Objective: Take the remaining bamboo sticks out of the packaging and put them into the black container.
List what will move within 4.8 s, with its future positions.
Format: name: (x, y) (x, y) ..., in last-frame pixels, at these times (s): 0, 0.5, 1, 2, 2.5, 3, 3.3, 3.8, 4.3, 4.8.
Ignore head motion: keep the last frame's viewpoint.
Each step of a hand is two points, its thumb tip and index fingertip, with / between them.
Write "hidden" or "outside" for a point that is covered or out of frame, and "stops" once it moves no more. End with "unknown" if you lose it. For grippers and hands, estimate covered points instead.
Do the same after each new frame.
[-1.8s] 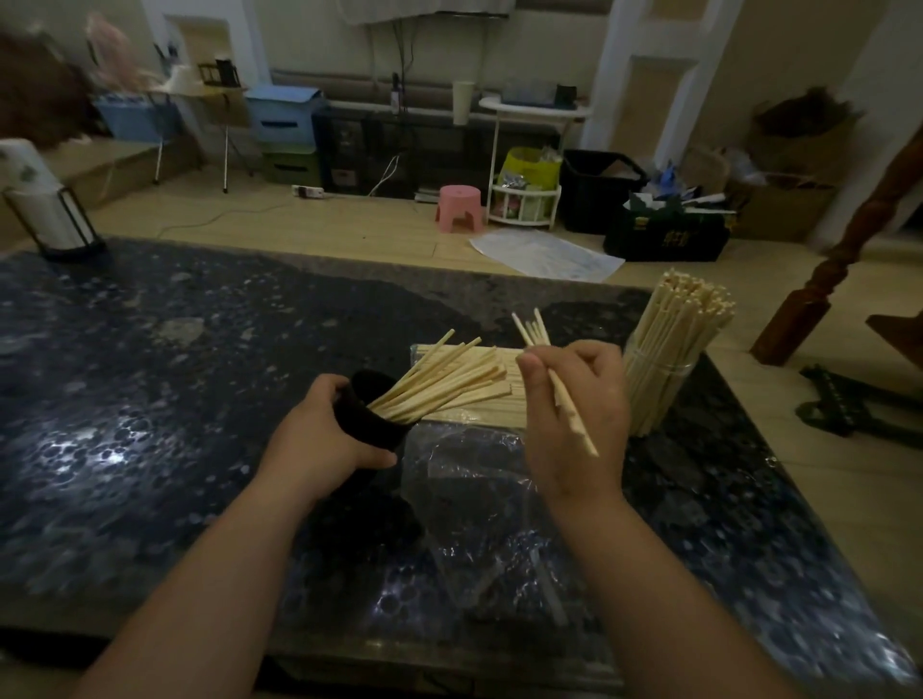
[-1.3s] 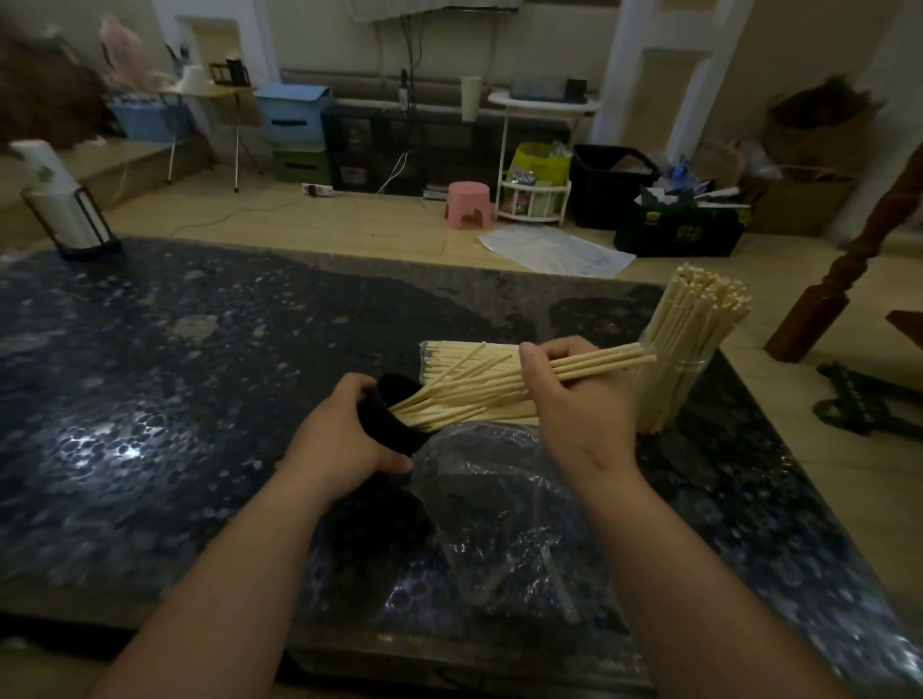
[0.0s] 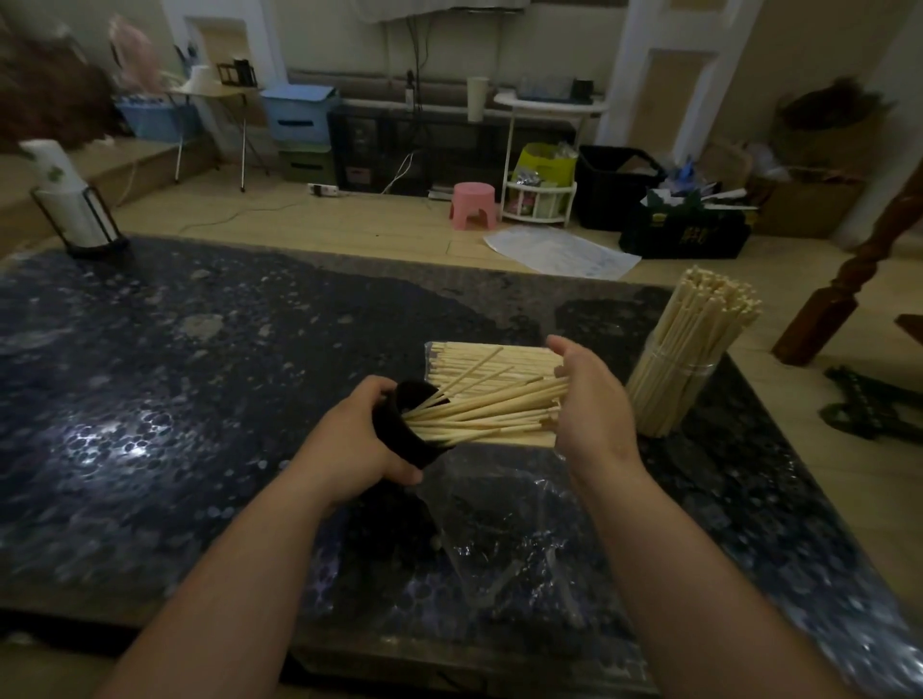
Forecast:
black cylindrical container: (408, 424) (390, 410) (369, 382) (381, 365) (390, 368) (389, 387) (387, 403) (391, 401) (393, 410) (385, 407)
clear plastic bag of bamboo sticks: (505, 468) (505, 468) (505, 449) (499, 424) (501, 433) (508, 471) (509, 490) (513, 486) stops
left hand: (418, 482)/(408, 397) (408, 463)/(387, 384) (406, 423)/(356, 355) (420, 390)/(362, 335) (427, 396)/(372, 337) (426, 428)/(371, 358) (422, 445)/(367, 371) (425, 444)/(370, 368) (430, 452)/(373, 377) (422, 450)/(363, 372)
right hand: (568, 349)/(542, 328) (564, 369)/(537, 363) (512, 494)/(487, 478) (472, 373)/(493, 366) (471, 402)/(493, 396) (490, 447)/(504, 418) (489, 502)/(491, 487) (488, 526)/(498, 507) (492, 517)/(495, 502) (468, 498)/(476, 487)

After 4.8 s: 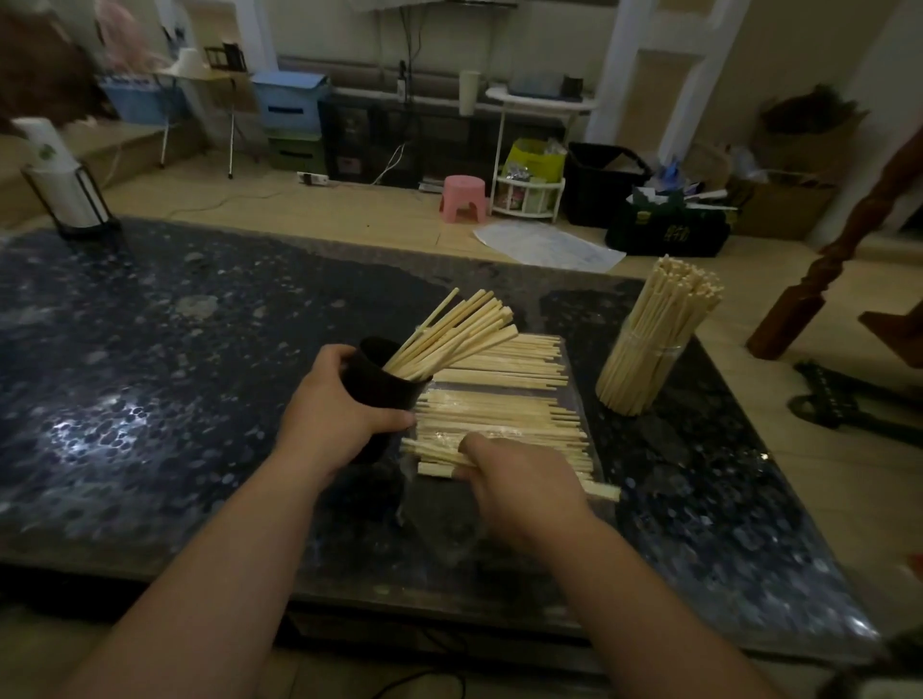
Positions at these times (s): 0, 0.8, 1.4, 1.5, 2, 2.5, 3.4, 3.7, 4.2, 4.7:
black cylindrical container: (379, 378) (393, 403) (405, 407) (404, 407) (406, 407) (401, 402) (385, 389) stops
small bunch of bamboo sticks: (508, 470) (559, 359) (513, 378) (505, 380) (478, 386) (470, 382) hidden hidden hidden hidden
left hand: (413, 416)/(359, 346) (404, 455)/(388, 370) (411, 460)/(408, 370) (412, 459)/(407, 368) (413, 460)/(407, 370) (411, 453)/(401, 365) (406, 437)/(376, 357) stops
right hand: (454, 459)/(462, 451) (548, 327)/(524, 341) (493, 354)/(500, 363) (534, 340)/(518, 355) (540, 352)/(518, 350) (537, 342)/(526, 326) (478, 467)/(465, 470) (484, 482)/(469, 426) (487, 473)/(478, 455) (485, 474)/(473, 458)

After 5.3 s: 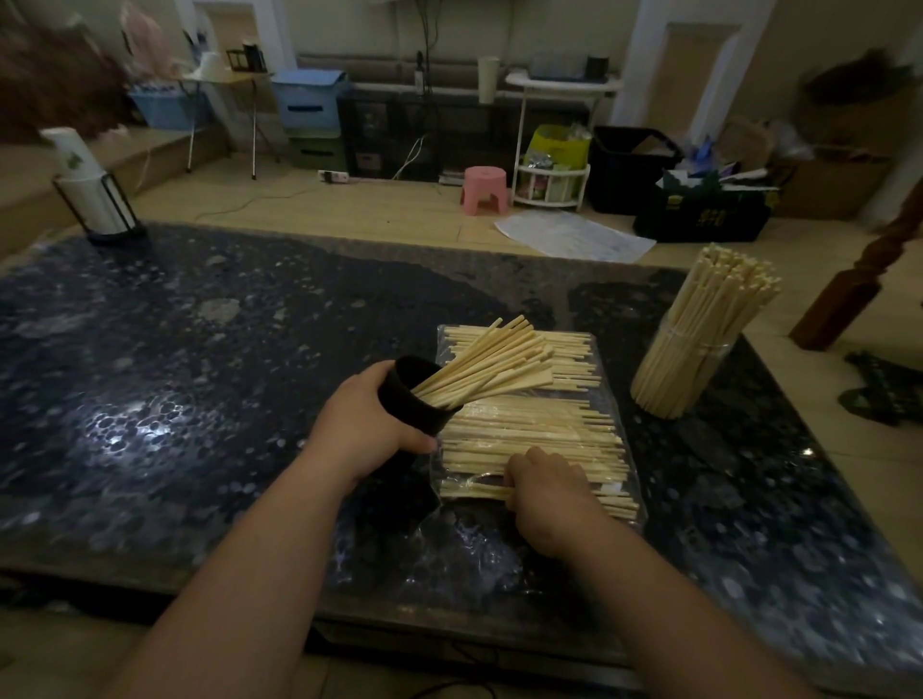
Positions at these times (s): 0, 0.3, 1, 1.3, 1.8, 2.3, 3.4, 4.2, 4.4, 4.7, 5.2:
black cylindrical container: (414, 396) (413, 396) (397, 390) (395, 389) (405, 403) (417, 411) (418, 408) (408, 397) stops
small bunch of bamboo sticks: (537, 497) (537, 500) (552, 473) (571, 442) (595, 388) (563, 367) (496, 383) hidden hidden hidden hidden
left hand: (436, 449)/(403, 364) (435, 448)/(402, 364) (423, 440)/(390, 357) (424, 439)/(394, 362) (423, 456)/(399, 369) (425, 467)/(418, 375) (430, 464)/(423, 373) (428, 450)/(408, 364) stops
right hand: (510, 495)/(507, 478) (511, 497)/(504, 470) (479, 471)/(502, 458) (500, 433)/(521, 422) (574, 345)/(573, 360) (536, 342)/(534, 364) (568, 336)/(539, 334) (514, 482)/(499, 445) (501, 483)/(498, 452) (510, 477)/(500, 458) (508, 483)/(507, 468)

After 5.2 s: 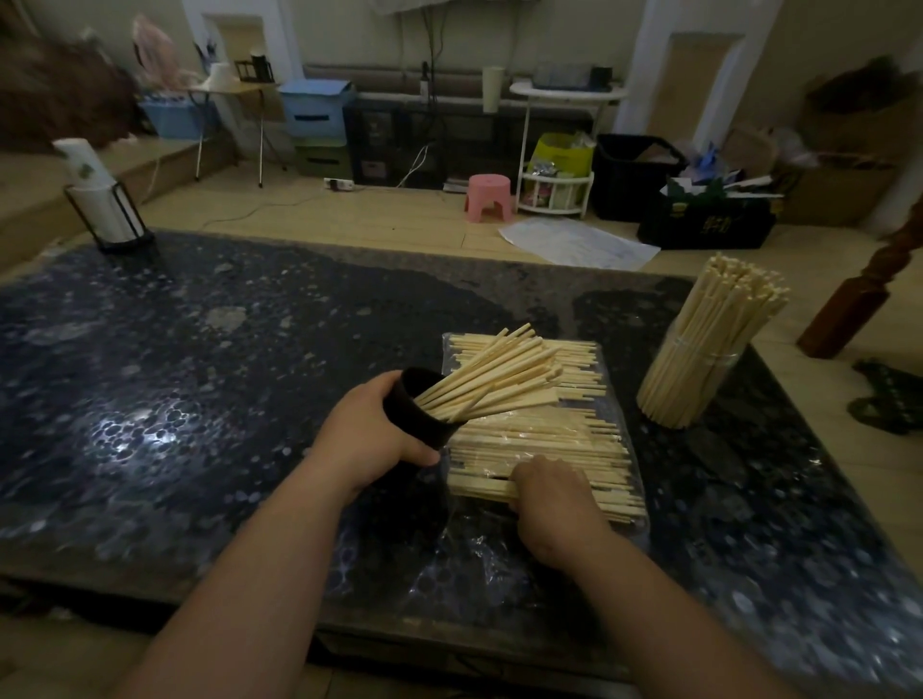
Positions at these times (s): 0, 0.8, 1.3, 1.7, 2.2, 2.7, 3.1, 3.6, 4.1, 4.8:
small bunch of bamboo sticks: (545, 497) (539, 479) (575, 435) (581, 381) (607, 367) (582, 369) (533, 388) (504, 401) (498, 398) hidden
left hand: (435, 462)/(415, 375) (437, 460)/(409, 372) (438, 458)/(408, 370) (434, 464)/(416, 378) (428, 474)/(421, 385) (442, 478)/(430, 383) (434, 477)/(430, 385) (438, 477)/(430, 382) (434, 475)/(431, 384) (428, 457)/(409, 374)
right hand: (514, 494)/(512, 478) (510, 495)/(508, 455) (512, 424)/(531, 421) (556, 378)/(578, 386) (585, 323)/(570, 338) (551, 340)/(551, 355) (572, 328)/(563, 345) (577, 347)/(546, 333) (563, 348)/(546, 332) (565, 402)/(552, 402)

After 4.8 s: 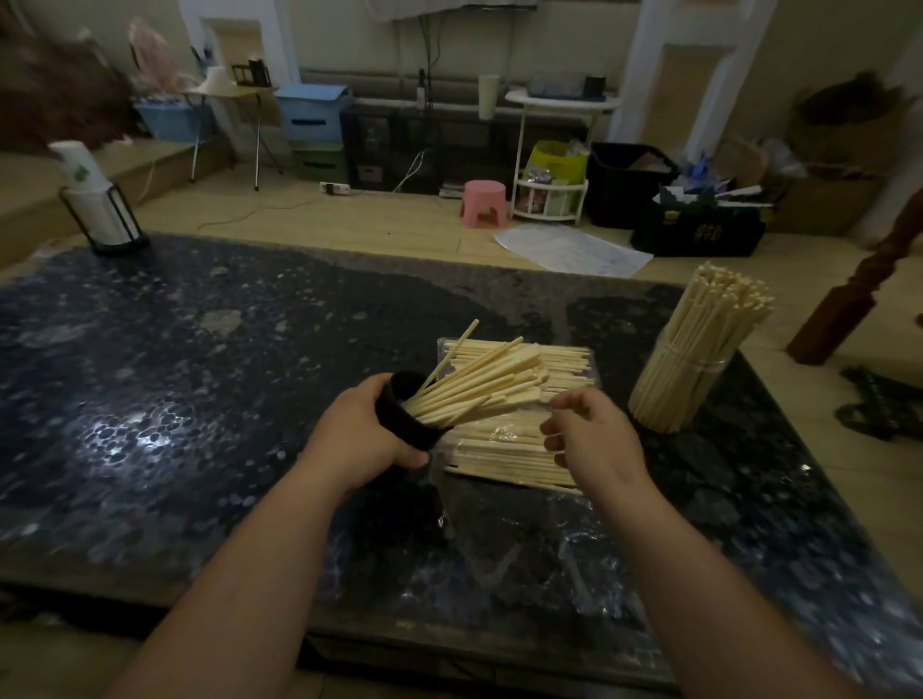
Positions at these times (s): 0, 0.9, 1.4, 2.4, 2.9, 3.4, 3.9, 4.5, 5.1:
black cylindrical container: (408, 412) (410, 409) (411, 410) (411, 409) (405, 406) (411, 419) (417, 424) (423, 429) (414, 422)
small bunch of bamboo sticks: hidden hidden (533, 499) (536, 504) (572, 434) (622, 372) (580, 378) (516, 401) (487, 395)
left hand: (423, 461)/(405, 378) (427, 458)/(406, 376) (428, 458)/(407, 375) (430, 457)/(410, 376) (426, 457)/(403, 376) (423, 466)/(416, 390) (425, 475)/(421, 391) (428, 483)/(429, 389) (423, 474)/(420, 390)
right hand: (558, 407)/(545, 407) (514, 495)/(503, 471) (500, 491)/(501, 483) (515, 500)/(505, 470) (521, 419)/(547, 438) (600, 329)/(576, 344) (560, 347)/(569, 378) (534, 360)/(533, 362) (570, 342)/(547, 329)

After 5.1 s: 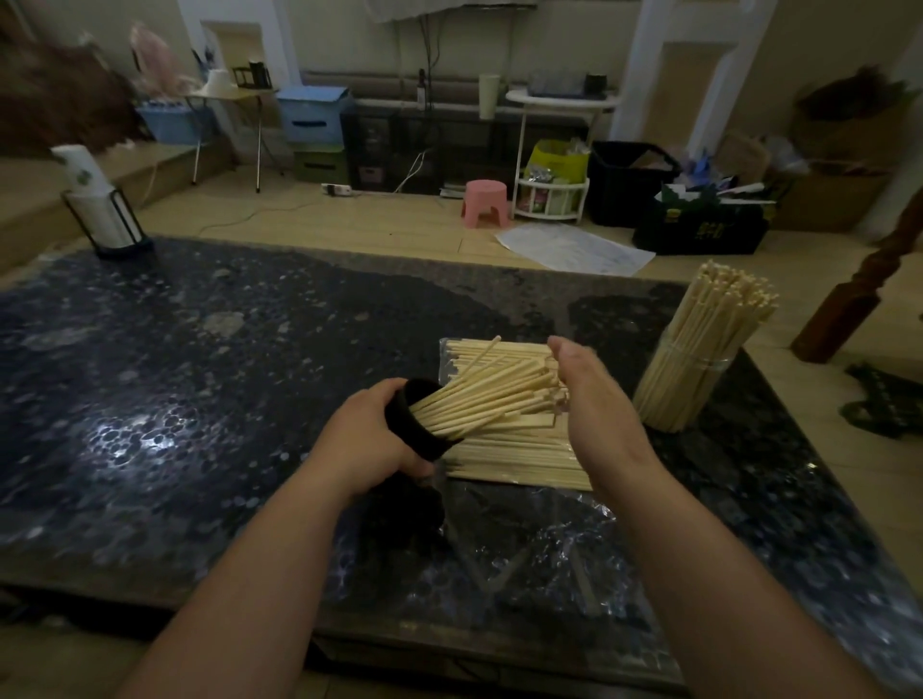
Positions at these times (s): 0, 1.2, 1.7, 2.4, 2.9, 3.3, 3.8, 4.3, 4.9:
small bunch of bamboo sticks: hidden hidden (533, 482) (537, 504) (544, 493) (575, 439) (604, 369) (552, 382) (504, 407)
right hand: (573, 341)/(550, 328) (514, 489)/(504, 458) (504, 486)/(510, 465) (504, 495)/(512, 485) (520, 490)/(512, 469) (531, 429)/(554, 449) (579, 346)/(578, 338) (535, 340)/(527, 359) (524, 375)/(525, 369)

